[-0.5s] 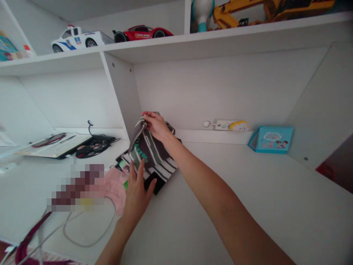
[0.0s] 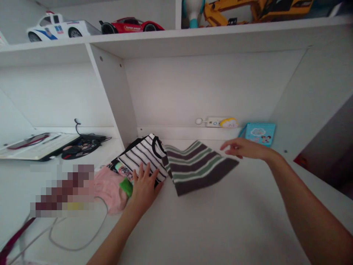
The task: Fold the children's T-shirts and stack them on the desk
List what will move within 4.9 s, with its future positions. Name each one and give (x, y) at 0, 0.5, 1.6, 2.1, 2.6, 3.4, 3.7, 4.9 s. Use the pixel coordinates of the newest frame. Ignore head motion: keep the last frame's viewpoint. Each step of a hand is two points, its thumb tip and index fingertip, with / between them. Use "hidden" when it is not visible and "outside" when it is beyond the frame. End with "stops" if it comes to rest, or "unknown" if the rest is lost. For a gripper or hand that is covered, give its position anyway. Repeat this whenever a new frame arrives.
green and brown striped T-shirt: (197, 166) (201, 180) (256, 113) (285, 136) (266, 124) (222, 182) (217, 182) (223, 198)
white T-shirt with black stripes: (142, 157) (153, 152) (135, 152) (146, 149) stops
left hand: (161, 181)/(159, 169) (137, 152)/(136, 153) (163, 147)/(158, 137) (250, 109)/(249, 97) (227, 110)/(234, 118) (202, 194)/(206, 180) (199, 195)/(200, 186) (173, 153)/(174, 152)
right hand: (225, 152)/(222, 151) (210, 164)/(209, 160) (320, 90)/(327, 82) outside (316, 19)/(314, 20) (247, 197)/(245, 198) (247, 196)/(249, 199) (241, 154)/(238, 155)

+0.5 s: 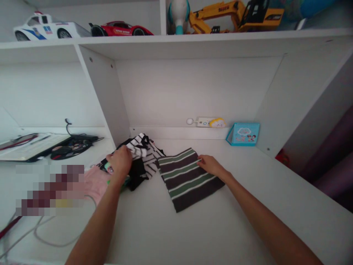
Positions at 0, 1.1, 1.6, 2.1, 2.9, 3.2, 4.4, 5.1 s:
green and brown striped T-shirt: (188, 177) (228, 114) (248, 135) (231, 124) (204, 178) (201, 179) (205, 193) (199, 197)
white T-shirt with black stripes: (142, 151) (123, 151) (132, 148) (132, 148) (132, 148) (132, 148) (132, 148) (110, 139)
left hand: (127, 151)/(126, 153) (152, 147)/(148, 137) (222, 111)/(223, 100) (206, 112)/(214, 119) (186, 190)/(191, 177) (185, 191)/(187, 183) (163, 152)/(164, 152) (104, 143)/(95, 135)
right hand: (198, 163)/(197, 159) (270, 96)/(276, 89) (312, 3)/(332, 1) (270, 37)/(269, 38) (227, 191)/(226, 193) (229, 191)/(230, 194) (226, 153)/(224, 154) (211, 177)/(209, 177)

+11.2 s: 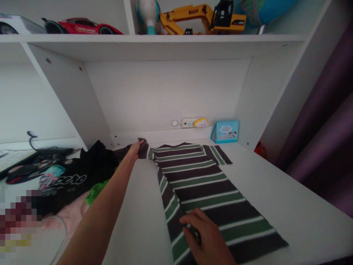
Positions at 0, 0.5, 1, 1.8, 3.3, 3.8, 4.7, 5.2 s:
green and brown striped T-shirt: (201, 194) (204, 193) (203, 192) (198, 189) (205, 200) (197, 201) (189, 194) (191, 200)
left hand: (145, 142)/(148, 145) (175, 145)/(176, 146) (166, 157)/(163, 150) (169, 171)/(166, 162) (170, 169)/(167, 162) (175, 169)/(172, 160) (180, 174)/(179, 165) (179, 173)/(177, 169)

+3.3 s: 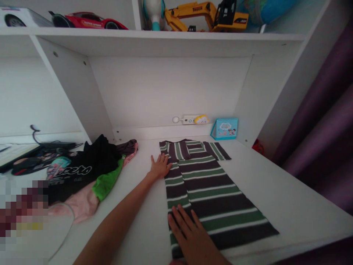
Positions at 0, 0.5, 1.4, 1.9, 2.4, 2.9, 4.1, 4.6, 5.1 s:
green and brown striped T-shirt: (204, 189) (196, 191) (189, 186) (191, 190) (187, 194) (184, 193) (183, 182) (180, 182) (184, 190)
left hand: (171, 163)/(168, 156) (176, 162)/(173, 154) (181, 167)/(180, 159) (180, 166)/(178, 163) (175, 149)/(173, 154) (170, 156)/(171, 151) (169, 158)/(169, 153) (169, 157)/(168, 151) (176, 159)/(176, 154)
right hand: (169, 260)/(166, 216) (219, 158)/(219, 158) (190, 145)/(189, 140) (213, 185)/(213, 176) (237, 233)/(227, 222) (223, 252)/(210, 234) (180, 144)/(181, 141) (175, 142)/(176, 142) (188, 159)/(186, 152)

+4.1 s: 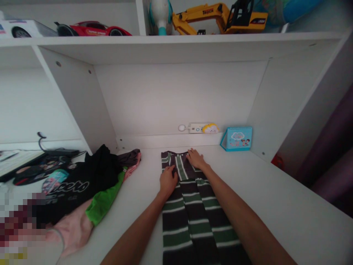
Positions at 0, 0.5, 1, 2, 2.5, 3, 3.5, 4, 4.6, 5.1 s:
green and brown striped T-shirt: (191, 202) (188, 202) (192, 213) (192, 213) (197, 221) (200, 241) (193, 196) stops
left hand: (175, 172)/(175, 166) (175, 172)/(174, 164) (182, 175)/(182, 168) unknown
right hand: (187, 156)/(188, 152) (182, 153)/(182, 153) (197, 177)/(194, 167) outside outside outside (207, 169)/(205, 168) (205, 166)/(207, 158) (189, 179)/(191, 167) (193, 213)/(191, 191)

